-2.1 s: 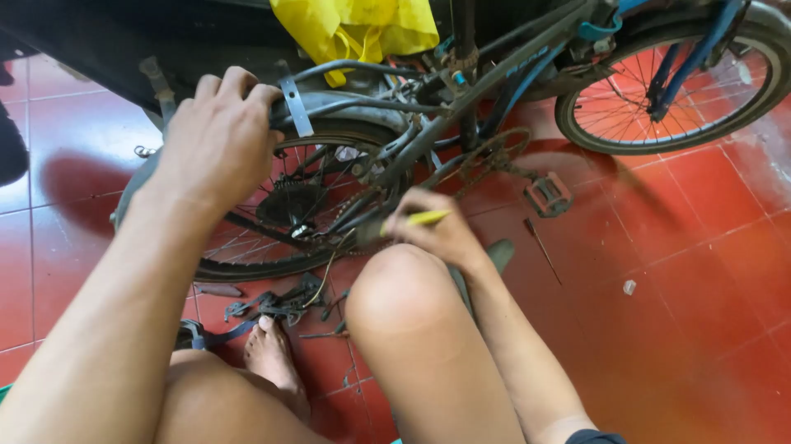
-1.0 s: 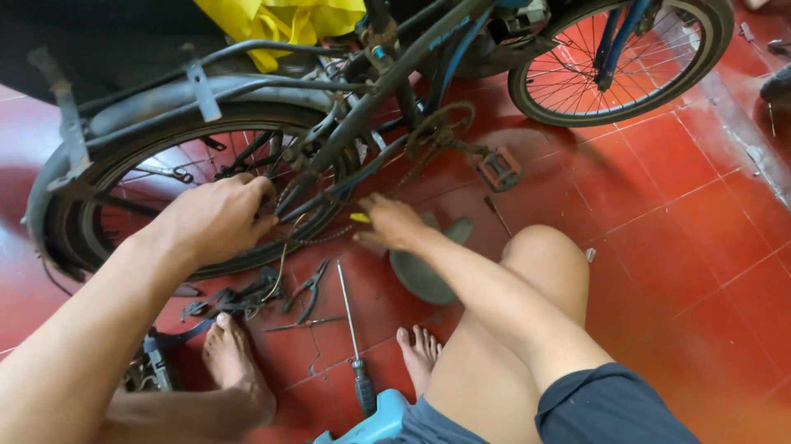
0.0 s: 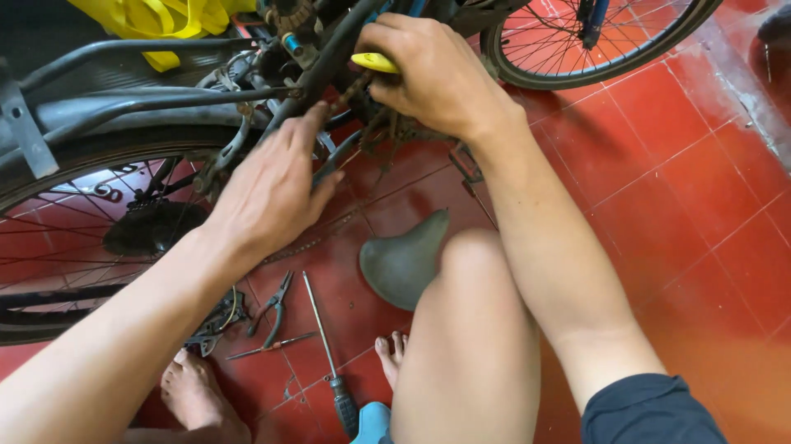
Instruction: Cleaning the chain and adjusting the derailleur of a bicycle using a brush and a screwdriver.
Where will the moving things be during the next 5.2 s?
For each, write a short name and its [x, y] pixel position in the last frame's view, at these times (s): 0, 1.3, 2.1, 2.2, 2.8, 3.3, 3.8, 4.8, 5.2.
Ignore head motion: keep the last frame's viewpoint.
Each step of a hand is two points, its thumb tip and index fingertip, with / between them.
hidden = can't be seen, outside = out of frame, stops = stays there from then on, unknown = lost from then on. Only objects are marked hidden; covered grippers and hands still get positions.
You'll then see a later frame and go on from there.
yellow-handled brush: [376, 63] [423, 141] [434, 253] [424, 241] [412, 205] [420, 171] [418, 160] [496, 96] [486, 77]
rusty bicycle chain: [350, 94] [376, 166] [292, 210] [298, 211] [371, 201] [406, 103] [414, 95] [450, 87] [432, 83]
grey bicycle saddle: [402, 261] [402, 261] [392, 244] [396, 242] [385, 248] stops
left hand: [331, 176]/[317, 103] [332, 178]/[323, 167] [349, 236]/[340, 202] [358, 240]/[346, 197] [371, 211]/[362, 209] [419, 73]/[416, 65] [455, 74]/[470, 46] [445, 92]/[451, 78] [419, 87]/[424, 74]
right hand: [382, 88]/[357, 47] [416, 170]/[428, 179] [415, 261]/[416, 251] [404, 249]/[405, 242] [417, 167]/[418, 174] [437, 139]/[434, 139] [439, 132]/[432, 133] [470, 92]/[471, 68] [457, 86]/[454, 70]

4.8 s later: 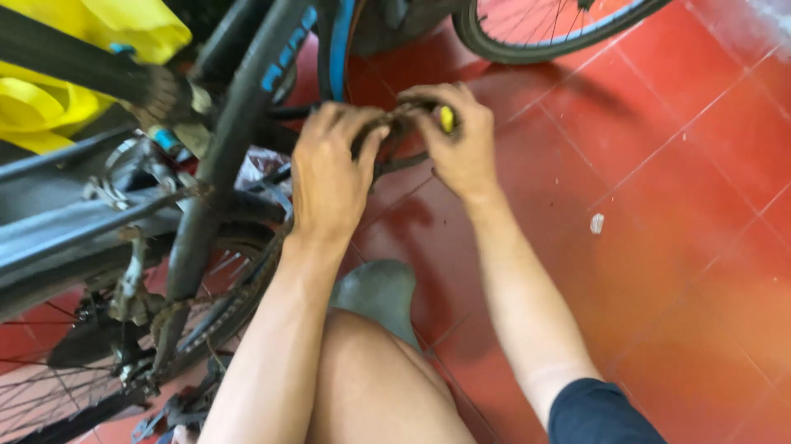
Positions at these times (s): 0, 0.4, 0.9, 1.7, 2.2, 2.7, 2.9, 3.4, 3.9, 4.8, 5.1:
yellow-handled brush: [445, 118] [431, 93] [419, 111] [418, 128] [416, 129] [417, 136] [417, 134] [469, 178] [395, 176] [415, 173] [394, 192]
rusty bicycle chain: [389, 120] [370, 116] [360, 123] [344, 137] [338, 141] [334, 145] [333, 143] [329, 159] [326, 153] [337, 146] [336, 148]
left hand: [381, 137]/[382, 120] [352, 133]/[353, 118] [339, 148]/[345, 122] [320, 175]/[322, 164] [318, 192]/[314, 174] [313, 184]/[310, 169] [324, 186]/[319, 171] [323, 195]/[320, 173] [305, 196]/[317, 164] [316, 183]/[319, 166] [319, 183]/[322, 164]
right hand: [414, 120]/[406, 95] [401, 111]/[391, 94] [407, 119]/[382, 103] [410, 139]/[403, 131] [406, 147]/[410, 146] [405, 147]/[405, 138] [403, 143]/[404, 132] [479, 136]/[459, 157] [374, 199]/[370, 185] [413, 173]/[419, 161] [377, 195]/[380, 194]

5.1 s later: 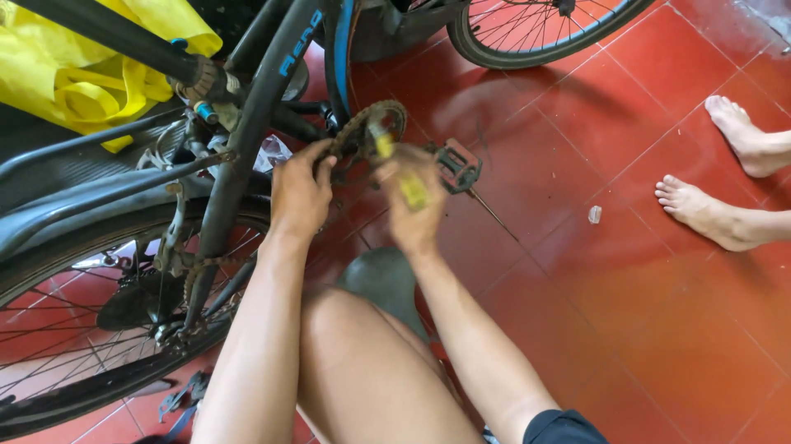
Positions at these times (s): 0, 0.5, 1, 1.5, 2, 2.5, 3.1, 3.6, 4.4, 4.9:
yellow-handled brush: [395, 163] [415, 138] [425, 185] [409, 190] [425, 176] [311, 213] [346, 212] [249, 229] [296, 250] [308, 243]
rusty bicycle chain: [346, 131] [345, 127] [344, 130] [341, 132] [301, 201] [239, 288] [239, 292] [208, 251] [224, 293] [229, 275]
left hand: [331, 160]/[335, 145] [326, 160]/[331, 146] [329, 158]/[332, 143] [328, 159]/[333, 142] [304, 252]/[289, 227] [156, 373]/[143, 355] [159, 362]/[155, 336] [211, 313]/[182, 274] [211, 361]/[202, 362] [205, 342]/[201, 352]
right hand: [381, 166]/[384, 164] [414, 144]/[416, 135] [425, 188]/[423, 181] [402, 195]/[403, 185] [434, 171]/[431, 162] [319, 222]/[320, 224] [305, 247]/[303, 234] [239, 243]/[241, 238] [266, 298]/[273, 276] [260, 275]/[262, 270]

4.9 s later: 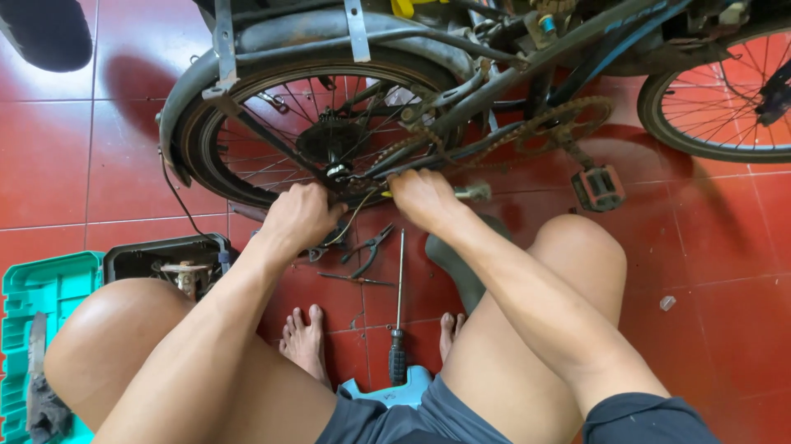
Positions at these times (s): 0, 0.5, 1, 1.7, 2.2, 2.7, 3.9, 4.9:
yellow-handled brush: [452, 192] [453, 200] [459, 224] [460, 235] [456, 201] [437, 131] [406, 180] [453, 168]
rusty bicycle chain: [383, 173] [394, 175] [428, 168] [439, 187] [429, 159] [408, 134] [439, 136] [427, 137]
left hand: [341, 209]/[323, 213] [357, 226]/[342, 223] [372, 204]/[376, 177] [390, 162]/[385, 157] [365, 158]/[375, 139] [389, 176]/[389, 163] [382, 157]/[381, 148] [385, 152]/[385, 140]
right hand: [399, 189]/[401, 186] [403, 208]/[407, 207] [400, 239]/[403, 211] [407, 227]/[399, 225] [405, 190]/[396, 187] [413, 132]/[419, 122] [398, 186]/[410, 169] [429, 143]/[438, 136]

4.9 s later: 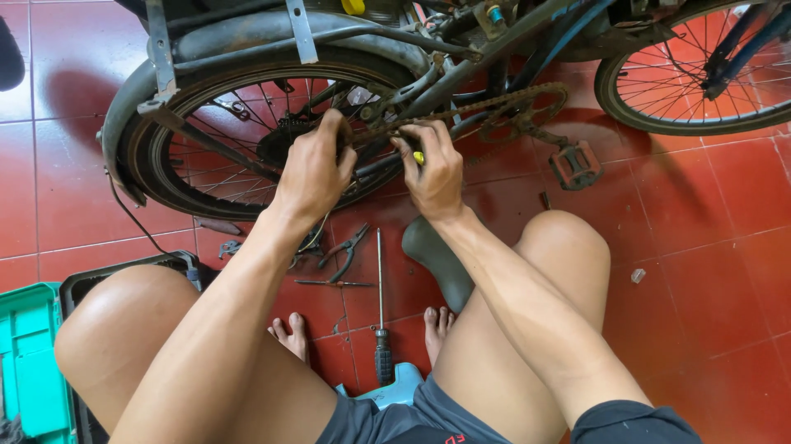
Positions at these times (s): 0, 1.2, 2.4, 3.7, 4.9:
yellow-handled brush: [419, 158] [491, 105] [566, 99] [554, 101] [531, 145]
rusty bicycle chain: [389, 130] [418, 147] [456, 131] [454, 145] [448, 185]
left hand: [349, 148]/[348, 136] [369, 175]/[367, 157] [388, 169]/[384, 158] [389, 169]/[387, 161] [396, 195]/[401, 187]
right hand: [392, 135]/[400, 127] [472, 119]/[501, 119] [532, 108]/[536, 93] [539, 122]/[539, 83] [514, 155]/[519, 153]

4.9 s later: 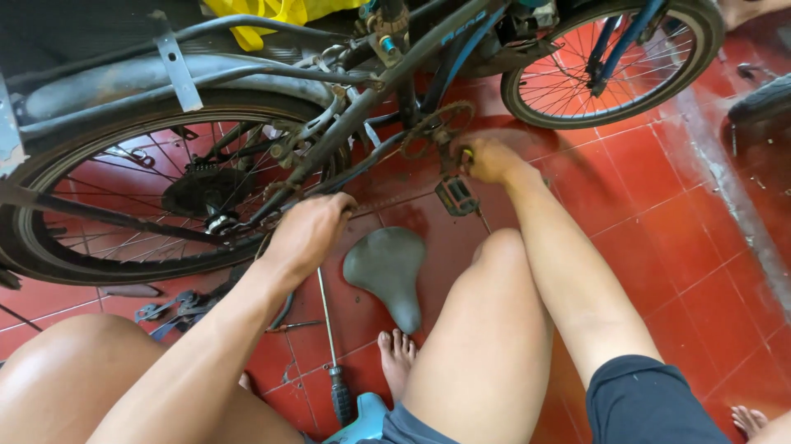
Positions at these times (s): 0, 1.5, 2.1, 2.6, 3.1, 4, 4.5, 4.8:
yellow-handled brush: [467, 154] [493, 253] [553, 187] [461, 310] [306, 217] [338, 180] [328, 197] [316, 221]
rusty bicycle chain: [395, 200] [453, 222] [428, 157] [270, 331] [279, 260] [286, 202] [293, 213] [285, 216]
left hand: [344, 217]/[348, 207] [444, 217]/[435, 215] [346, 180]/[338, 161] [331, 421]/[345, 307] [269, 371]/[277, 367] [277, 208]/[265, 165] [232, 197]/[241, 192] [238, 198]/[249, 185]
right hand: [453, 165]/[458, 162] [471, 245]/[475, 234] [524, 151]/[527, 140] [339, 286]/[318, 229] [281, 238]/[294, 222] [294, 182]/[309, 208] [300, 218]/[321, 209] [284, 228]/[298, 228]

